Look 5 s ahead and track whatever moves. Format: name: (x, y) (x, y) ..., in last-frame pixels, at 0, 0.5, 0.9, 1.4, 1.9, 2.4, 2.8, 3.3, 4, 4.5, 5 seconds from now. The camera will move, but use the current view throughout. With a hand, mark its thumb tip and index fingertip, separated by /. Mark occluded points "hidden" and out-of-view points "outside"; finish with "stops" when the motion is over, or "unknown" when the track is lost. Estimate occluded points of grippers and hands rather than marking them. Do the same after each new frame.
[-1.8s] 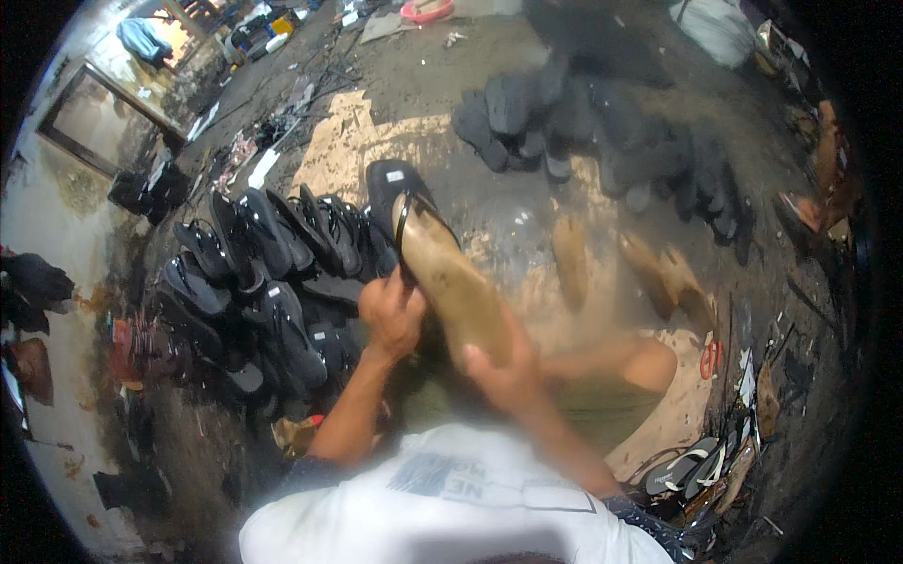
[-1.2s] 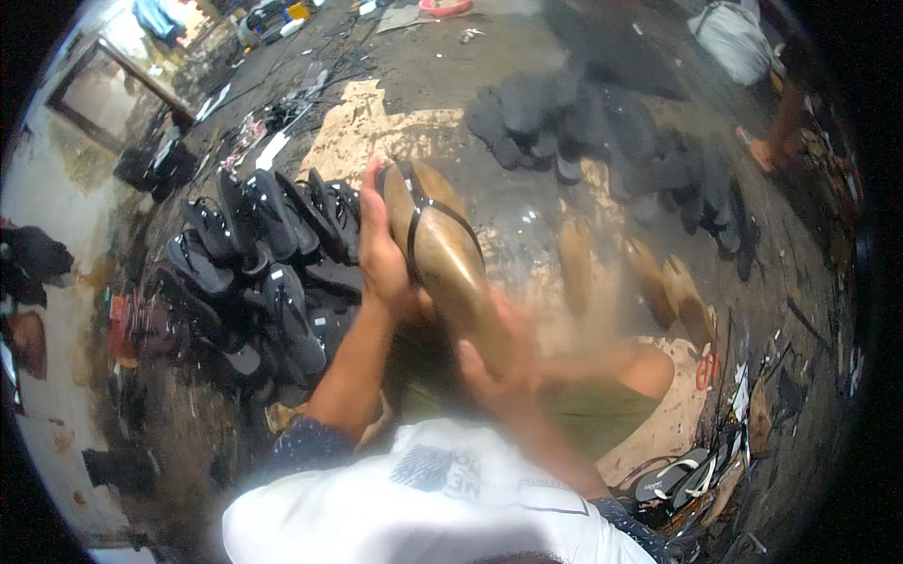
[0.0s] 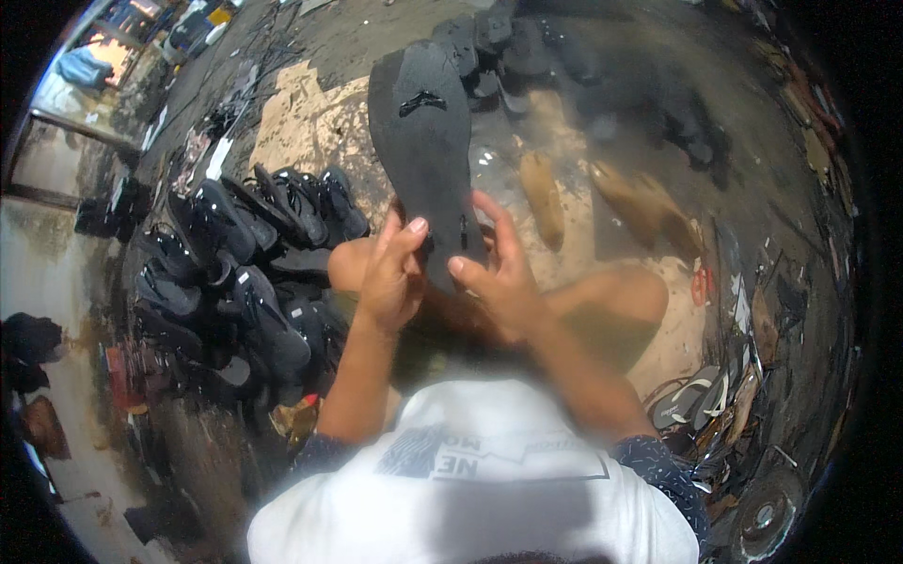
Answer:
black flip-flop: (426, 162) (431, 159) (262, 213) hidden hidden hidden hidden hidden hidden hidden hidden
black flip-flop: hidden hidden hidden (608, 87) (626, 87) (451, 209) (490, 310) (475, 317) (445, 245) (401, 181) (381, 190)
wooden shoe last: (400, 201) (410, 207) (377, 229) (491, 184) stops
wooden shoe last: (540, 197) (540, 197) (540, 197) (540, 197) (540, 197) (540, 197) (540, 197) (540, 197) (549, 199) (468, 251) (440, 256)
left hand: (411, 222)/(415, 184) (441, 244)/(393, 191) (234, 230)/(261, 222) (113, 340)/(105, 338) (174, 239)/(177, 219) (395, 176)/(396, 165) (459, 289)/(461, 282) (459, 303)/(444, 292) (450, 272)/(442, 243) (405, 233)/(393, 207) (385, 202)/(367, 134)
right hand: (454, 266)/(473, 198) (453, 243)/(476, 190) (420, 280)/(422, 243) (528, 139)/(538, 137) (581, 91)/(624, 113) (455, 288)/(462, 247) (465, 281)/(485, 246) (485, 306)/(478, 286) (547, 193)/(567, 181) (489, 303)/(510, 257) (454, 333)/(484, 278)

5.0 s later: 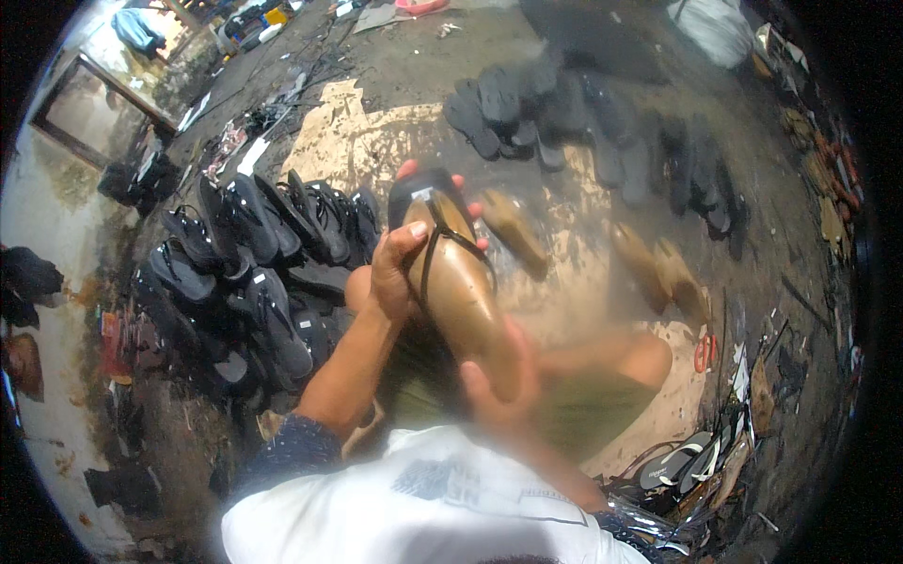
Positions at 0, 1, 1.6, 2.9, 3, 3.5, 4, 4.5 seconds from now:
black flip-flop: (427, 219) (465, 250) (488, 343) (473, 259) (472, 257) (357, 221) hidden hidden
wooden shoe last: (463, 293) (460, 264) (458, 375) hidden hidden (431, 250) (604, 269) (595, 265)
left hand: (425, 231)/(415, 162) (465, 253)/(430, 241) (445, 374)/(436, 326) (480, 331)/(464, 286) (484, 335)/(464, 283) (324, 222)/(372, 217) (108, 280)/(104, 282) (389, 298)/(396, 281)
right hand: (464, 369)/(502, 321) (492, 335)/(500, 288) (501, 369)/(480, 397) (497, 329)/(499, 296) (492, 325)/(505, 290) (460, 309)/(476, 269) (606, 275)/(608, 271) (554, 159)/(563, 169)

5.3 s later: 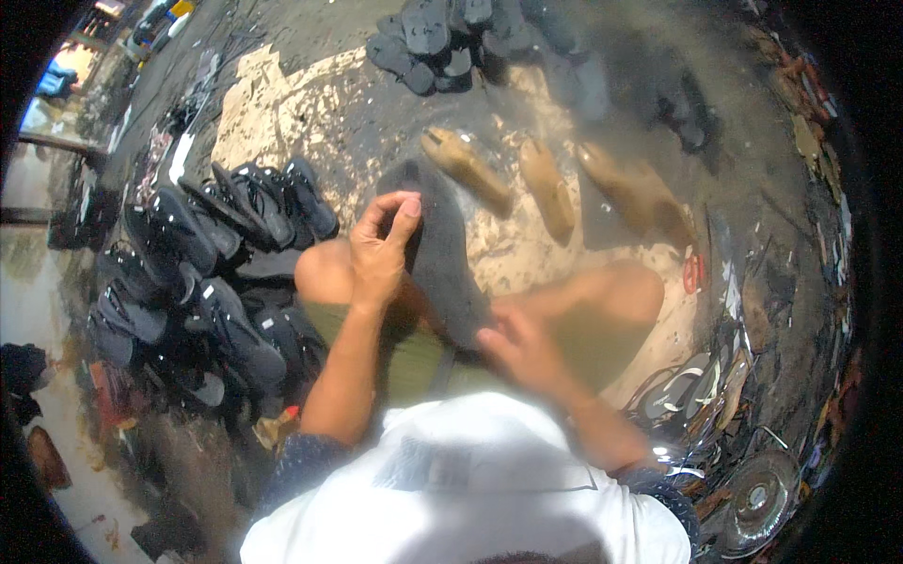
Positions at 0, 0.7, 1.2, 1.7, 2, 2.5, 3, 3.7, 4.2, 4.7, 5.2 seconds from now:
black flip-flop: (437, 254) (461, 326) (409, 260) (359, 179) (352, 161) (314, 194) (398, 246) (456, 315) (427, 315) (409, 351) (383, 328)
wooden shoe last: (614, 188) (614, 188) (626, 189) (498, 219) (424, 228) (398, 233) (420, 277) (397, 381) (460, 351) (466, 370) (425, 344)
left hand: (411, 207)/(414, 194) (435, 288)/(418, 242) (400, 290)/(382, 256) (358, 207)/(335, 188) (387, 251)/(355, 210) (251, 178)/(280, 117) (449, 304)/(374, 246) (376, 419)/(357, 322) (474, 411)/(414, 308) (399, 397)/(431, 396) (454, 397)/(368, 295)
right hand: (481, 338)/(489, 316) (456, 291)/(459, 267) (625, 199)/(639, 169) (532, 287)/(541, 237) (448, 307)/(472, 240) (430, 334)/(469, 270) (438, 271)/(434, 217) (477, 392)/(483, 417) (483, 256)/(442, 269) (466, 260)/(429, 277) (458, 237)/(423, 241)

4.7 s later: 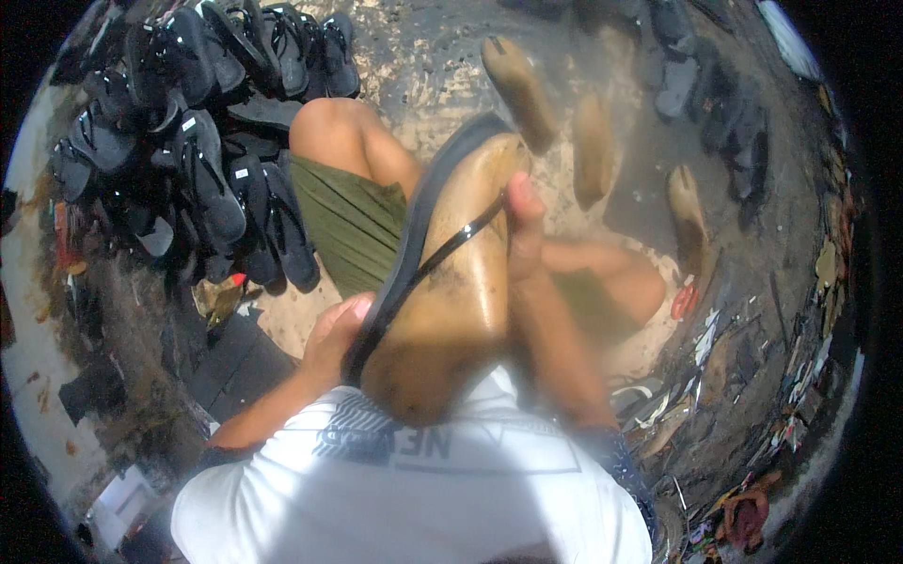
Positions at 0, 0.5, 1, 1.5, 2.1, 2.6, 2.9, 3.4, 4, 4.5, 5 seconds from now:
black flip-flop: (412, 240) (415, 195) (467, 131) (464, 107) (214, 129) hidden hidden hidden hidden hidden hidden
black flip-flop: (680, 89) (680, 89) (680, 89) (680, 89) (680, 89) (701, 116) (629, 86) (489, 231) (460, 260) (485, 148) (444, 55)
wooden shoe last: (593, 149) (593, 149) (593, 149) (593, 149) (593, 149) (593, 149) (593, 149) (593, 149) (593, 149) (592, 153) (487, 153)
wooden shoe last: (449, 289) (408, 244) (416, 165) (499, 148) (566, 140) (652, 179) stops
left hand: (363, 295)/(397, 305) (439, 319)/(373, 160) (394, 150)/(406, 106) (442, 220)/(409, 127) (176, 130)/(175, 116) (229, 113)/(219, 91) (357, 100)/(356, 78) (466, 205)/(480, 183) (443, 225)/(427, 169) (453, 168)/(453, 144) (416, 134)/(404, 97)
right hand: (501, 167)/(447, 170) (509, 135)/(459, 127) (478, 241)/(471, 167) (445, 200)/(474, 156) (568, 188)/(574, 159) (677, 127)/(692, 140) (605, 131)/(592, 130) (510, 197)/(504, 184) (456, 240)/(467, 207) (573, 165)/(599, 153) (482, 230)/(520, 189)

